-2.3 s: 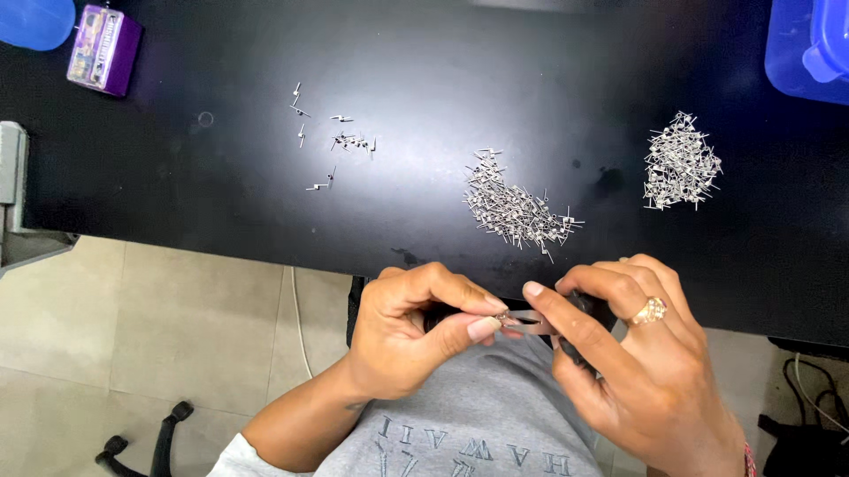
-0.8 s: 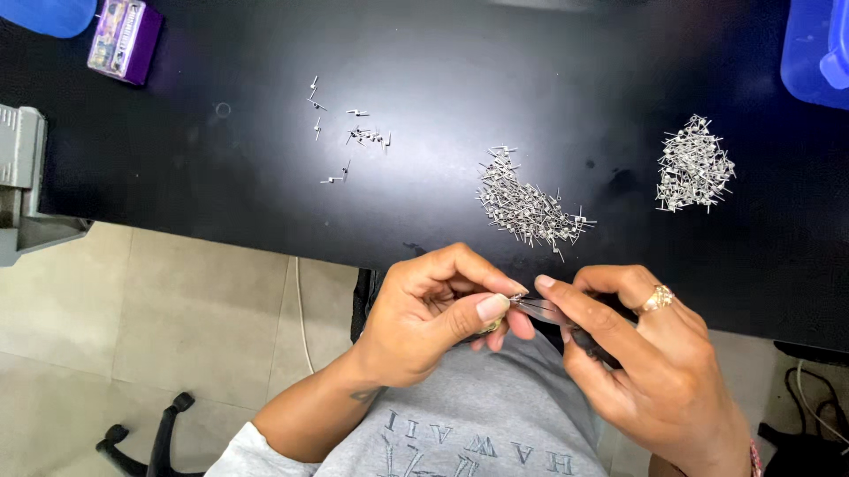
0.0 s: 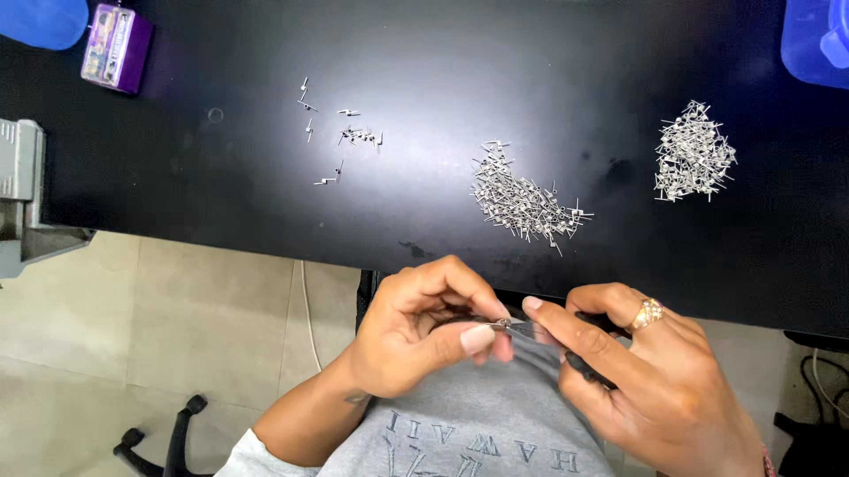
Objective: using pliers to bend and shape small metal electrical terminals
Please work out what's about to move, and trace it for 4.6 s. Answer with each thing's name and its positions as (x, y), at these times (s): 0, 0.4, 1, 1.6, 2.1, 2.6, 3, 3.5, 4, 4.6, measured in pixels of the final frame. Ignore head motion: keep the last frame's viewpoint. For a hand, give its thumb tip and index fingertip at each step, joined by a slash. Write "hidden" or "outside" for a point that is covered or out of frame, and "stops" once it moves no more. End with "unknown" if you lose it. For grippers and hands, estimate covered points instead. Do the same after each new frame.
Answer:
pliers with black handles: (557, 342) (650, 291) (545, 257) (622, 276) (614, 274) (586, 301) (570, 294) (558, 311) (569, 322) (573, 311)
small pin tool with brass collar: (462, 322) (384, 248) (412, 238) (492, 295) (495, 296) (481, 289) (483, 297) (468, 306) stops
small coiled metal terminal: (504, 323) (418, 239) (371, 100) stops
small coiled metal terminal: hidden hidden hidden (551, 283) (549, 289) (507, 254) (515, 263) (504, 280) (511, 295) (501, 285)
left hand: (489, 330)/(493, 318) (407, 249)/(410, 237) (420, 247)/(425, 216) (535, 289)/(537, 288) (534, 291)/(532, 281) (493, 266)/(501, 257) (498, 270)/(504, 263) (495, 269)/(495, 280) (501, 311)/(481, 303) (500, 296)/(501, 268)
right hand: (572, 335)/(535, 307) (637, 290)/(632, 276) (571, 258)/(541, 248) (565, 282)/(587, 276) (560, 287)/(580, 272) (577, 297)/(560, 270) (562, 287)/(543, 262) (555, 302)/(531, 276) (565, 309)/(537, 287) (578, 308)/(551, 273)

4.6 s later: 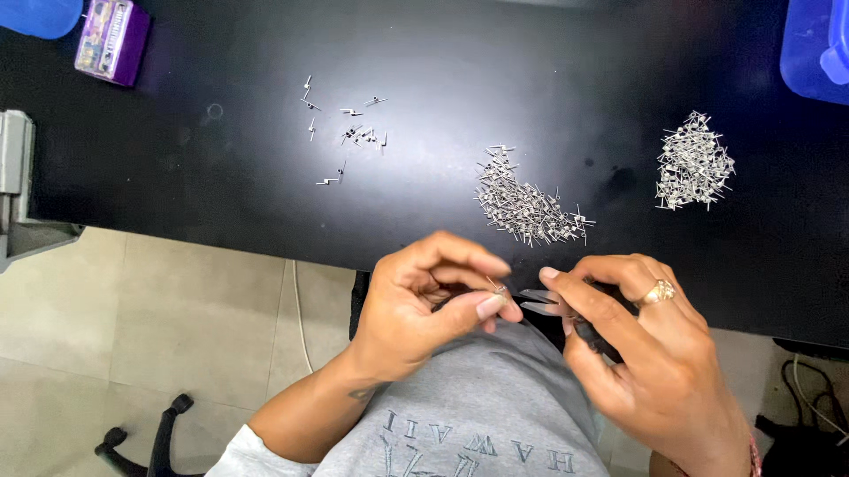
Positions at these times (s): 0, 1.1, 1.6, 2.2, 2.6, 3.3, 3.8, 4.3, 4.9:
pliers with black handles: (570, 315) (562, 329) (549, 312) (554, 325) (552, 315) (551, 324) (554, 341) (603, 305) (584, 240)
small pin tool with brass collar: (472, 310) (456, 318) (468, 316) (469, 305) (455, 294) (451, 310) (457, 329) (437, 300) (360, 240)
small coiled metal terminal: (501, 289) hidden (496, 287) (506, 292) (501, 280) (500, 299) (493, 319) (459, 277) (357, 160)
left hand: (500, 300)/(501, 272) (474, 298)/(471, 242) (477, 294)/(483, 287) (500, 322)/(521, 287) (494, 298)/(490, 268) (498, 311)/(485, 292) (485, 314)/(499, 292) (442, 282)/(456, 275) (388, 233)/(391, 195)
right hand: (575, 312)/(551, 278) (571, 324)/(544, 288) (560, 315)/(530, 278) (562, 317)/(540, 289) (555, 320)/(531, 284) (554, 321)/(527, 290) (548, 322)/(523, 303) (596, 306)/(585, 285) (596, 240)/(581, 234)

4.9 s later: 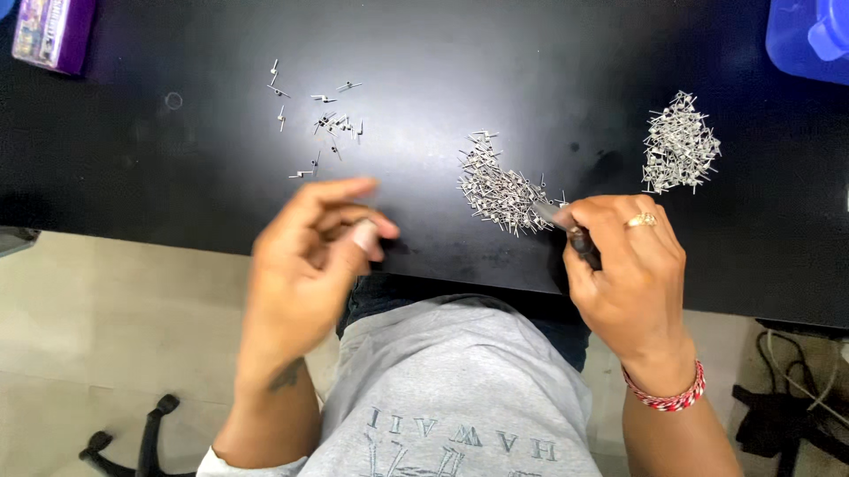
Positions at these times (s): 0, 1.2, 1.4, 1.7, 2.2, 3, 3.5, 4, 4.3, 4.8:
pliers with black handles: (572, 231) (609, 306) (582, 299) (575, 295) (568, 295) (563, 319) (563, 323) (576, 325) (568, 322) (549, 353)
small pin tool with brass collar: (340, 238) (489, 295) (481, 301) (487, 306) (462, 284) (445, 296) (458, 320) (480, 323) (449, 304) (430, 331)
small coiled metal terminal: hidden (519, 263) (511, 262) (520, 265) (512, 257) (508, 286) (508, 295) (506, 293) (494, 299) (490, 352)
left hand: (369, 230)/(371, 190) (506, 272)/(513, 262) (495, 273)/(503, 262) (502, 278)/(507, 270) (504, 272)/(510, 245) (494, 284)/(497, 288) (499, 312)/(496, 298) (496, 303)/(508, 283) (490, 311)/(486, 290) (484, 350)/(478, 342)
right hand: (584, 230)/(570, 224) (581, 301)/(580, 279) (582, 289)/(555, 264) (565, 289)/(550, 265) (569, 301)/(551, 270) (566, 309)/(540, 291) (567, 318)/(539, 291) (576, 319)/(556, 291) (580, 320)/(551, 287) (549, 340)/(523, 319)

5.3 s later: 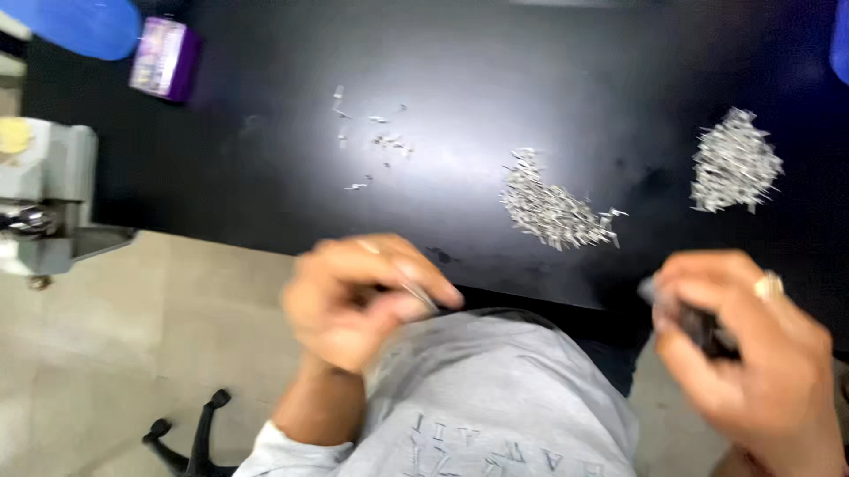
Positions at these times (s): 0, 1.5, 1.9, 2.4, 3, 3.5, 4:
pliers with black handles: (690, 318) (664, 282) (698, 276) (686, 289) (619, 303) (618, 308) (614, 309)
small pin tool with brass collar: (401, 290) (552, 269) (543, 283) (542, 297) (520, 303) (516, 286) hidden
small coiled metal terminal: hidden (613, 250) (604, 278) (606, 294) (554, 265) (560, 268) (555, 272)
left hand: (429, 298)/(411, 281) (587, 271)/(607, 258) (590, 283)/(585, 284) (591, 293)/(587, 282) (538, 277)/(543, 268) (551, 295)/(575, 263) (534, 281)/(539, 268)
right hand: (666, 315)/(662, 309) (620, 257)/(633, 254) (625, 281)/(653, 271) (622, 298)/(643, 288) (611, 303)/(594, 273) (605, 309)/(597, 285) (608, 314)/(588, 280)

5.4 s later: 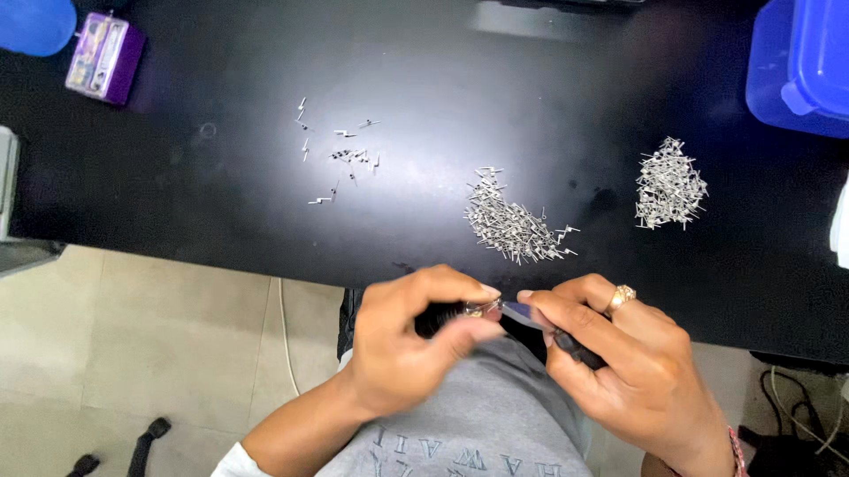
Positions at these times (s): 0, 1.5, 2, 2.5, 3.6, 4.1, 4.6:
pliers with black handles: (554, 333) (530, 354) (612, 268) (614, 271) (584, 328) (551, 314) (552, 319)
small pin tool with brass collar: (458, 313) (426, 332) (288, 207) (412, 266) (467, 315) (467, 321) (449, 303)
small coiled metal terminal: (497, 303) (484, 345) hidden hidden hidden hidden hidden
left hand: (497, 330)/(485, 299) (473, 347)/(469, 341) (321, 175)/(306, 188) (444, 266)/(456, 247) (483, 289)/(489, 279) (479, 294)/(489, 288) (489, 297)/(495, 274)
right hand: (549, 331)/(534, 304) (538, 340)/(509, 321) (607, 268)/(604, 255) (588, 261)/(589, 254) (562, 328)/(556, 304) (543, 311)/(524, 284) (546, 325)/(530, 291)

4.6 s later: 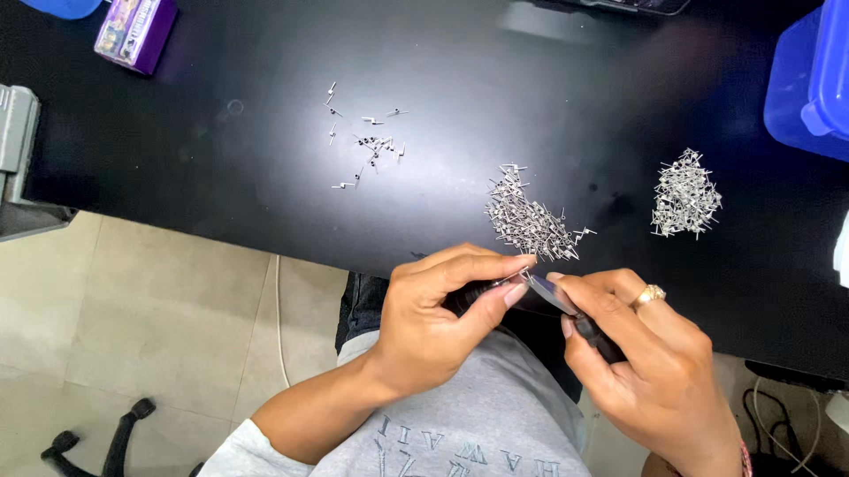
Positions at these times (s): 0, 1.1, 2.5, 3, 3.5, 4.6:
pliers with black handles: (576, 313) (562, 349) hidden hidden hidden (610, 248)
small pin tool with brass collar: (478, 290) (467, 347) (382, 240) (400, 239) (407, 235) (482, 263)
small coiled metal terminal: (525, 272) (511, 328) hidden hidden hidden hidden
left hand: (517, 287)/(526, 264) (504, 310)/(551, 280) (408, 224)/(423, 192) (414, 223)/(430, 198) (413, 237)/(418, 223) (505, 266)/(523, 254)
right hand: (569, 318)/(557, 284) (558, 332)/(531, 313) unknown

